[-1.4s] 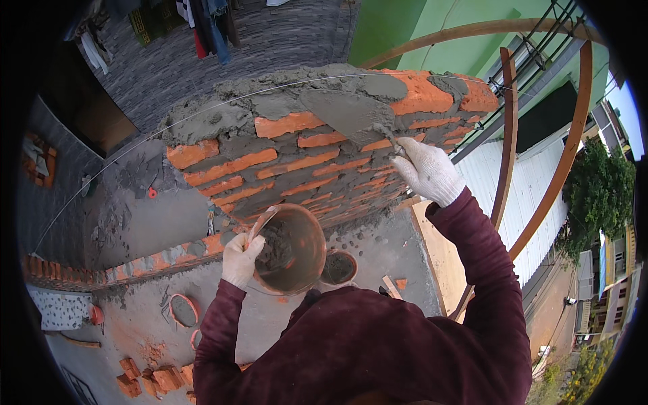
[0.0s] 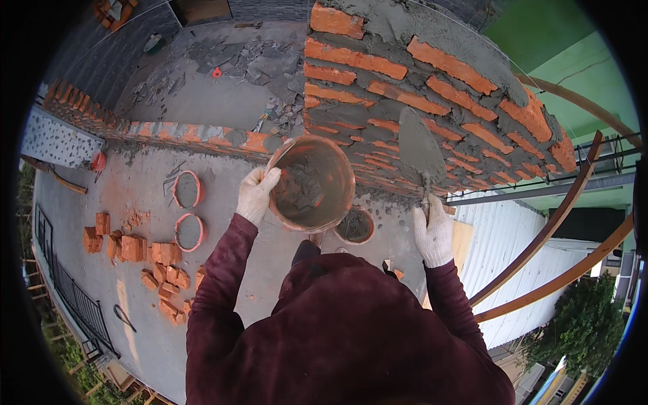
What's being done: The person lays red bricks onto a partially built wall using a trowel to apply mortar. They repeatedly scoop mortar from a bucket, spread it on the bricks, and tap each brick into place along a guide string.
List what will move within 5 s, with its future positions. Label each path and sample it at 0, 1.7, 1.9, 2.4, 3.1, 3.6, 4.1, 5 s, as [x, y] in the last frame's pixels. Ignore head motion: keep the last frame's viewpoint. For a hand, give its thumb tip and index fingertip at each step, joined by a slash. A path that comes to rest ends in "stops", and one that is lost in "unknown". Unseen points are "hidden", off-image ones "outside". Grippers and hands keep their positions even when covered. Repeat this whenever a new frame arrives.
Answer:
steel trowel with wooden handle: [423, 167] [356, 231] [381, 183] outside [407, 59] [331, 179] [319, 167] [324, 202]
mortar-stained orange bucket: [310, 184] [315, 195] [295, 175] [283, 151] [288, 172] [292, 195] [303, 200] [297, 194]
left hand: [277, 168]/[272, 184] [256, 172]/[256, 189] [237, 153]/[243, 169] [235, 132]/[237, 149] [252, 155]/[249, 169] [248, 184]/[249, 197] [249, 170]/[252, 168] [263, 154]/[262, 153]
right hand: [415, 207]/[423, 196] [397, 255]/[384, 248] [437, 218]/[418, 204] [482, 37]/[476, 19] [425, 107]/[431, 96] [380, 193]/[369, 177] [378, 186]/[361, 164] [369, 216]/[361, 196]

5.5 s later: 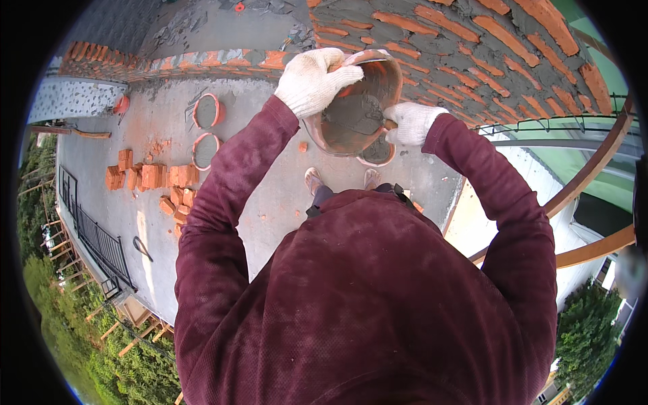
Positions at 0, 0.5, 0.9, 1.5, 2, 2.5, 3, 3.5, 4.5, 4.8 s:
steel trowel with wooden handle: [367, 115] [387, 160] [404, 155] [397, 161] [358, 147] [362, 148] [308, 164] [195, 120] [416, 119] [392, 132]
mortar-stained orange bucket: [354, 103] [331, 146] [318, 120] [342, 117] stops
red clay brick: [301, 255] [301, 255] [301, 255] [301, 255] [301, 255] [303, 256] [284, 259] [177, 184] hidden hidden
left hand: [361, 72]/[342, 75] [297, 139]/[297, 151] [311, 132]/[313, 133] [331, 169]/[327, 171] [325, 261]/[335, 278] [308, 266]/[312, 261] [300, 254]/[301, 256] [175, 218]/[187, 179] unknown
right hand: [394, 136]/[394, 126] [419, 184]/[411, 179] [410, 177]/[412, 170] [400, 183]/[407, 178] [371, 161]/[375, 154] [372, 159]/[376, 153] [333, 187]/[332, 179] [223, 178]/[224, 160] [402, 115]/[405, 114] [378, 126]/[383, 129]

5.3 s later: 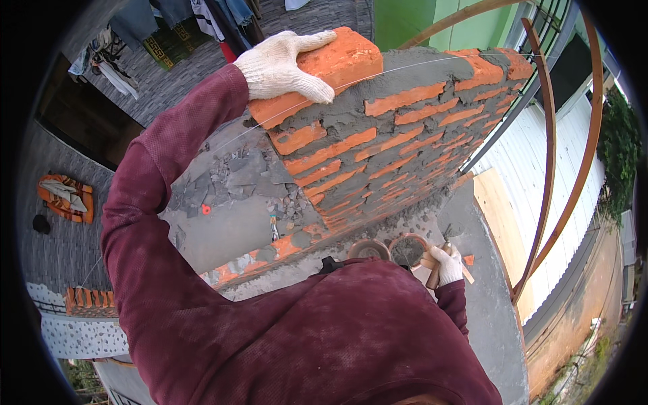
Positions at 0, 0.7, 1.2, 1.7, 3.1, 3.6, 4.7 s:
steel trowel with wooden handle: [446, 241] [482, 123] [388, 30] [368, 37] [353, 81] hidden [289, 54]
left hand: [328, 104]/[332, 38] [322, 87]/[320, 42] [298, 82]/[297, 51] [293, 81]/[295, 51] [282, 84]/[282, 71] [279, 87]/[282, 66] [275, 76]/[279, 63]
right hand: [434, 247]/[435, 245] [466, 190]/[462, 167] [378, 18]/[396, 21] [355, 38]/[381, 52] [314, 56]/[333, 56] [329, 66]/[345, 64] [366, 82]/[372, 76]

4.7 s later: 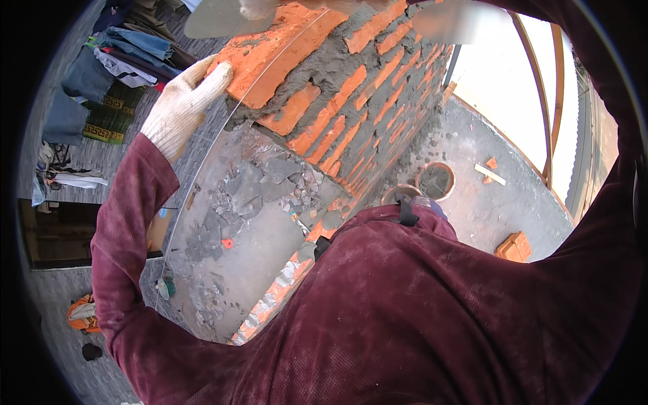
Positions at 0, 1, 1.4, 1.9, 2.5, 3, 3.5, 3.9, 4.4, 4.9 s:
steel trowel with wooden handle: [238, 15] outside outside [284, 166] [331, 158] [334, 134] [352, 70] [444, 79] [450, 101] [491, 172]
left hand: [229, 63]/[223, 57] [242, 72]/[235, 55] [206, 55]/[215, 44] [237, 56]/[259, 44] [279, 64]/[241, 40] [262, 45]/[244, 35] [266, 44]/[246, 32] [280, 27]/[236, 30] [312, 73]/[255, 31] [473, 298]/[468, 301]
right hand: [347, 2]/outside [265, 7]/outside [417, 46]/[412, 22] [304, 224]/[318, 205] [361, 231]/[342, 213] [369, 175]/[375, 171] [390, 88]/[398, 90] [464, 112]/[458, 107] [474, 128]/[467, 123] [509, 177]/[506, 176]

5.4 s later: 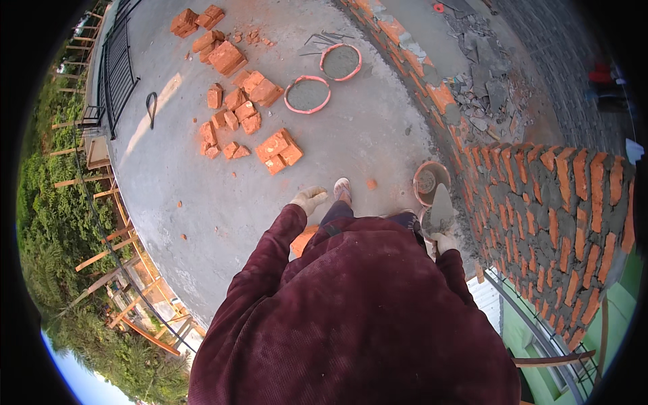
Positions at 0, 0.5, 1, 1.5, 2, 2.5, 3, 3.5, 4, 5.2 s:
steel trowel with wooden handle: [439, 218] [415, 142] [396, 58] [380, 37] outside outside [380, 1] [369, 12] [380, 2] outside
left hand: [325, 196]/[325, 193] [293, 222]/[295, 224] [267, 113]/[264, 114] [281, 89]/[283, 96] [217, 29]/[217, 35] [223, 19]/[223, 23] outside outside outside outside
right hand: [433, 235]/[436, 236] [410, 156]/[414, 155] [403, 78]/[407, 76] [381, 51]/[388, 51] outside [345, 3]/[350, 10] [363, 7]/[369, 8] [352, 12]/[355, 20] [364, 5]/[368, 6] outside

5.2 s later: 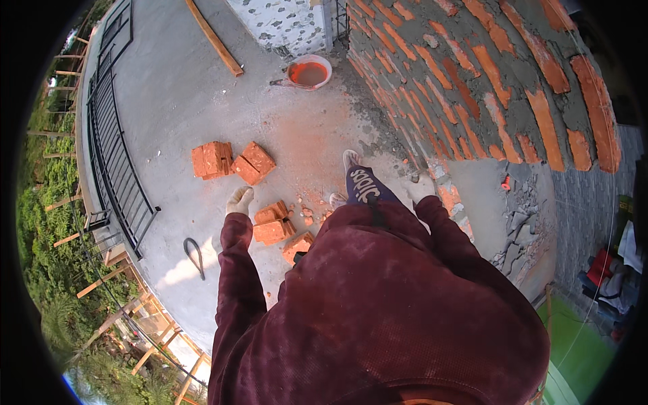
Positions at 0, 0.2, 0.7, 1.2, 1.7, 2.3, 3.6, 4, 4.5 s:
steel trowel with wooden handle: [413, 170] [368, 152] [276, 107] [275, 81] [321, 85] [359, 271] [274, 280] [289, 299] [337, 381]
orange water bucket with pale rim: [309, 73] [309, 73] [309, 73] [309, 74] [310, 91] [345, 249] hidden hidden [363, 366]
left hand: [250, 191]/[251, 189] [250, 176]/[251, 174] [279, 190]/[276, 185] [254, 194]/[256, 188] [236, 160]/[242, 162] [258, 112]/[265, 112] [448, 256]/[449, 252] [445, 302]/[446, 295] [441, 323]/[442, 316]
right hand: [402, 181]/[408, 183] [365, 155]/[371, 161] [291, 111]/[294, 113] [285, 89]/[288, 91] [308, 111]/[311, 108] [331, 248]/[332, 245] [303, 265]/[301, 263] [313, 283]/[313, 281] [350, 368]/[349, 367]

